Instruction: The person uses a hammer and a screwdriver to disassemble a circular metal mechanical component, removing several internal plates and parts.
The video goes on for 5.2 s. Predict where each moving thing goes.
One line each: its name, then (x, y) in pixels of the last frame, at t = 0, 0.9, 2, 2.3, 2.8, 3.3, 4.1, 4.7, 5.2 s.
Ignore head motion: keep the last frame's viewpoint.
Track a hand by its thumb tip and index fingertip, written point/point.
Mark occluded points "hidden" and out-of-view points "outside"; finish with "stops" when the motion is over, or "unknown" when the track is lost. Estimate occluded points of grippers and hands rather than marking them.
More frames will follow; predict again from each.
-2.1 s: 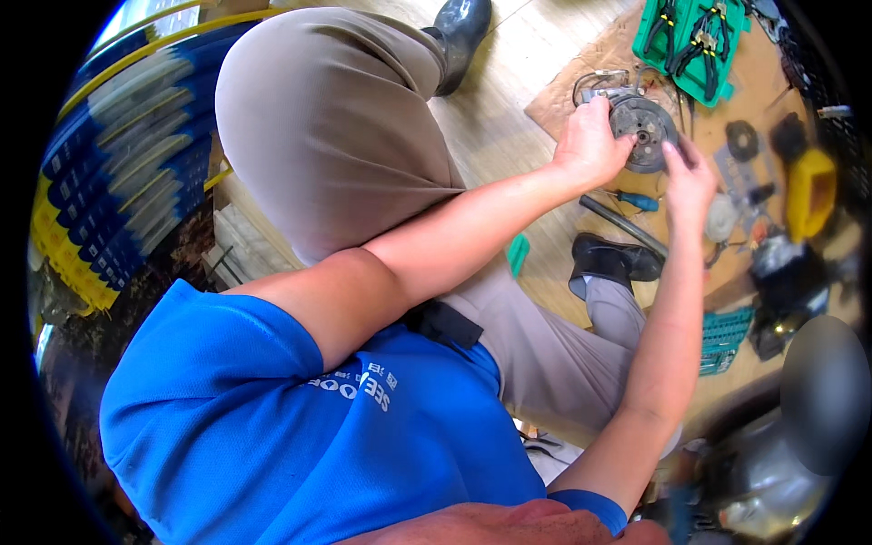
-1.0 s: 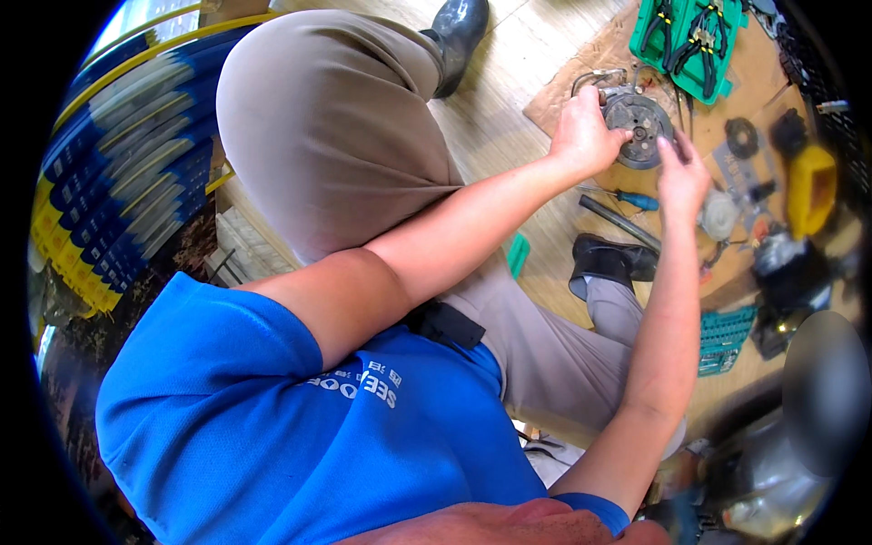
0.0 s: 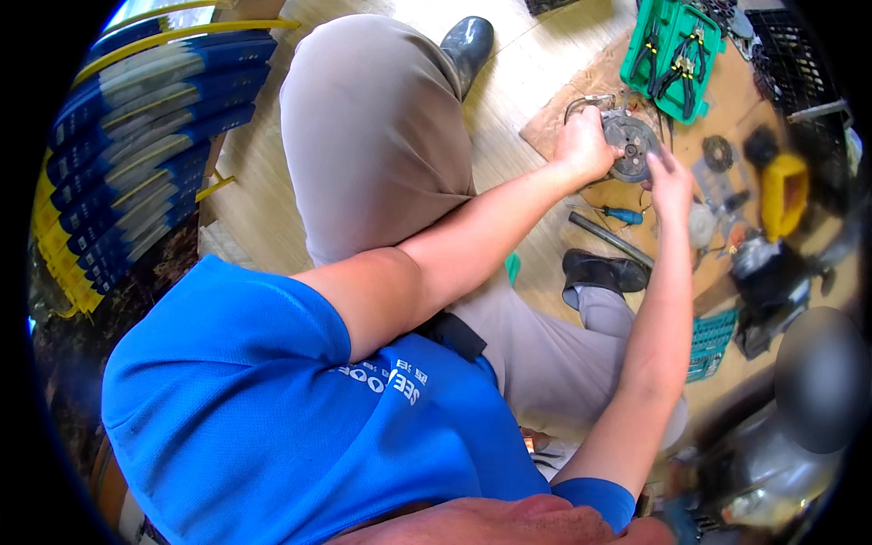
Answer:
round dark metal clutch plate: (628, 149) (630, 150) (630, 152) (631, 150) (630, 149) (645, 156) (668, 259) (642, 228) (619, 226)
left hand: (621, 154)/(596, 124) (620, 151)/(607, 120) (623, 155)/(614, 123) (623, 156)/(616, 122) (618, 147)/(598, 113) (638, 158)/(621, 126) (652, 261)/(642, 231) (637, 219)/(639, 221) (619, 219)/(632, 225)
right hand: (648, 152)/(657, 144) (646, 157)/(656, 149) (645, 148)/(651, 150) (646, 147)/(652, 147) (646, 147)/(660, 153) (661, 173)/(673, 163) (688, 269)/(697, 268) (645, 227)/(658, 224) (612, 242)/(634, 224)

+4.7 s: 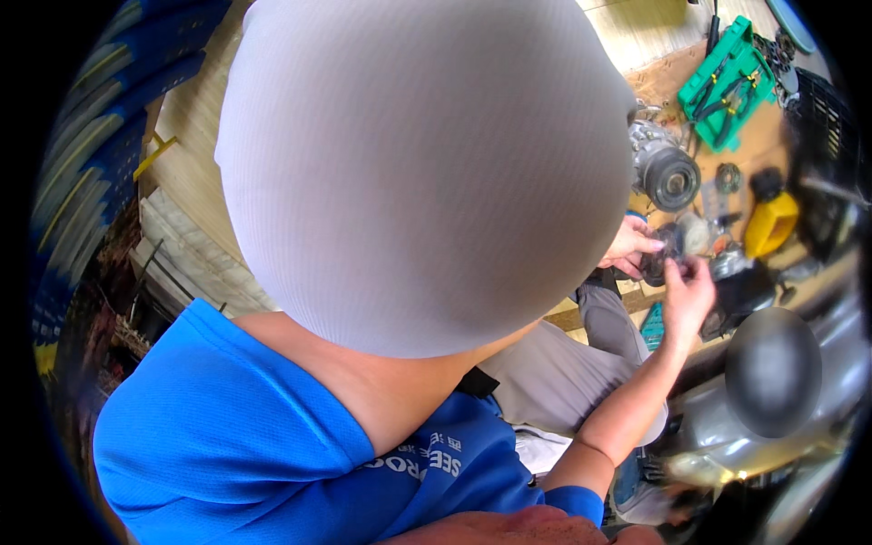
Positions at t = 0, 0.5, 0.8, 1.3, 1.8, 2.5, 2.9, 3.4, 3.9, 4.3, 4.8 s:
round dark metal clutch plate: (662, 255) (641, 247) (618, 249) (601, 255) (629, 253) (685, 299) (661, 334) (651, 326) (657, 322) (664, 322) (672, 312)
left hand: (659, 245)/(654, 239) (645, 244)/(651, 246) (626, 244)/(627, 249) (614, 254)/(603, 257) (639, 254)/(640, 267) (689, 304)/(687, 335) (663, 335)/(652, 356) (663, 325)/(654, 349) (667, 318)/(660, 346) (667, 322)/(667, 337) (676, 296)/(671, 288)
right hand: (670, 261)/(680, 258) (652, 288)/(672, 271) (700, 406)/(709, 390) (668, 398)/(649, 395) (684, 435)/(691, 406) (685, 381)/(696, 367) (682, 361)/(684, 344) (677, 341)/(679, 327) (685, 337)/(687, 324) (692, 331)/(695, 319) (692, 328)/(692, 317)

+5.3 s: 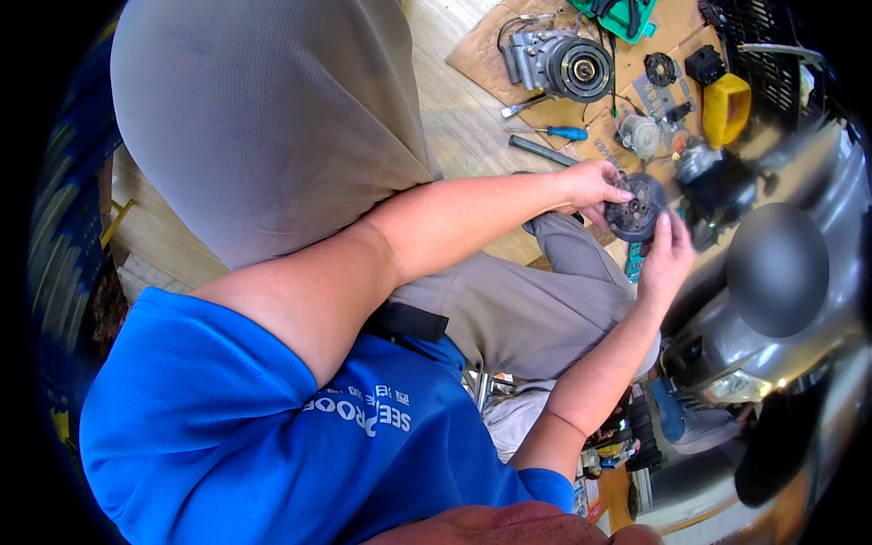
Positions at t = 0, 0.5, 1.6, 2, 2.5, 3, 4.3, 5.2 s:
round dark metal clutch plate: (635, 207) (636, 210) (629, 191) (590, 113) (582, 76) stops
left hand: (629, 194)/(621, 185) (629, 204)/(619, 199) (621, 191)/(610, 188) (583, 118)/(560, 105) (576, 82)/(548, 63) (568, 71)/(541, 53) (574, 80)/(550, 45) (574, 82)/(551, 43)
right hand: (664, 214)/(661, 205) (670, 215)/(665, 208) (655, 201)/(663, 189) (617, 121)/(624, 112) (608, 88)/(615, 78) (604, 78)/(610, 70) (594, 76)/(603, 70) (592, 73)/(604, 68)

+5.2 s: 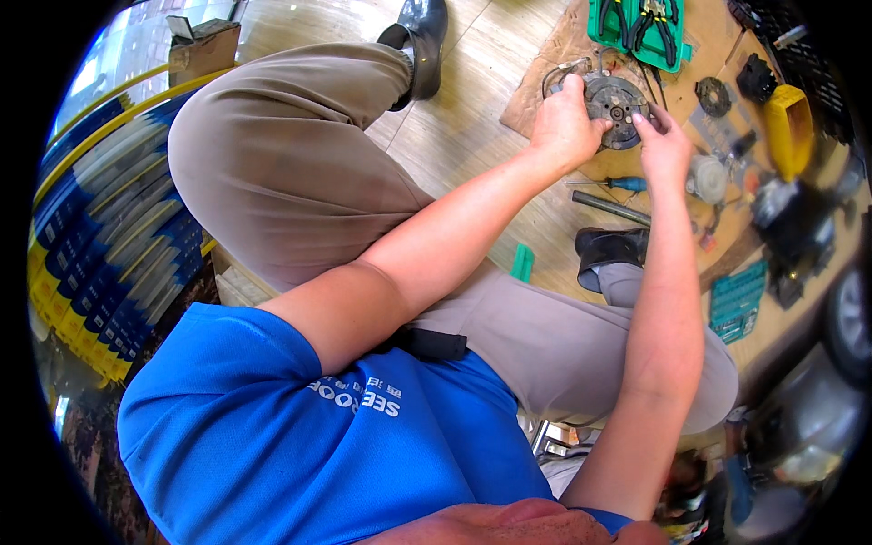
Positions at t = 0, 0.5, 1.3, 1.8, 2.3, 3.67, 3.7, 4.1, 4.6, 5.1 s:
left hand: (608, 125)/(579, 89) (607, 124)/(578, 88) (607, 114)/(582, 87) (608, 115)/(585, 85) (607, 113)/(582, 85) (609, 105)/(583, 78) (611, 106)/(587, 78) (606, 103)/(594, 73) stops
right hand: (633, 113)/(647, 105) (633, 113)/(647, 106) (632, 112)/(650, 112) (632, 112)/(646, 113) (629, 109)/(645, 108) (638, 99)/(651, 88) (641, 99)/(652, 89) (641, 96)/(644, 87) stops

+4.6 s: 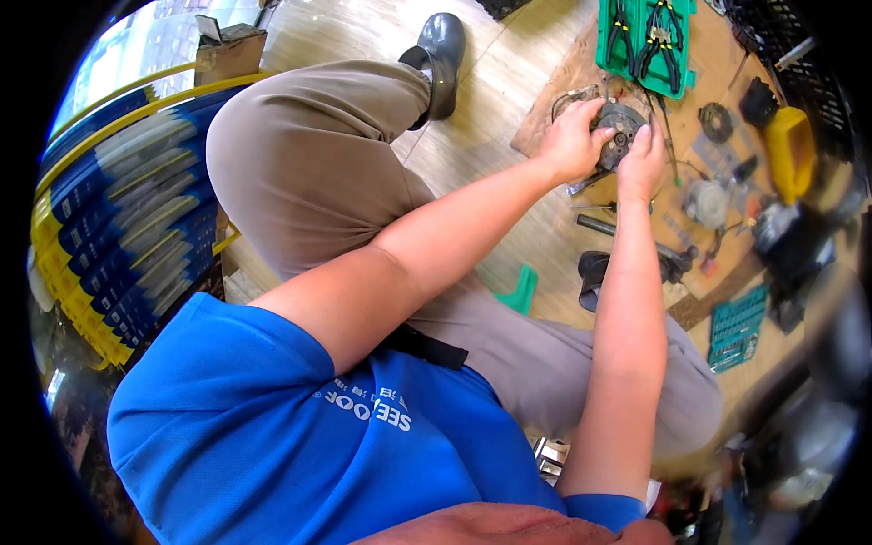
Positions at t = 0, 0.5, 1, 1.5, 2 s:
left hand: (610, 134)/(599, 103) (609, 131)/(601, 100) (613, 130)/(602, 100) (608, 132)/(583, 113) (609, 129)/(583, 113)

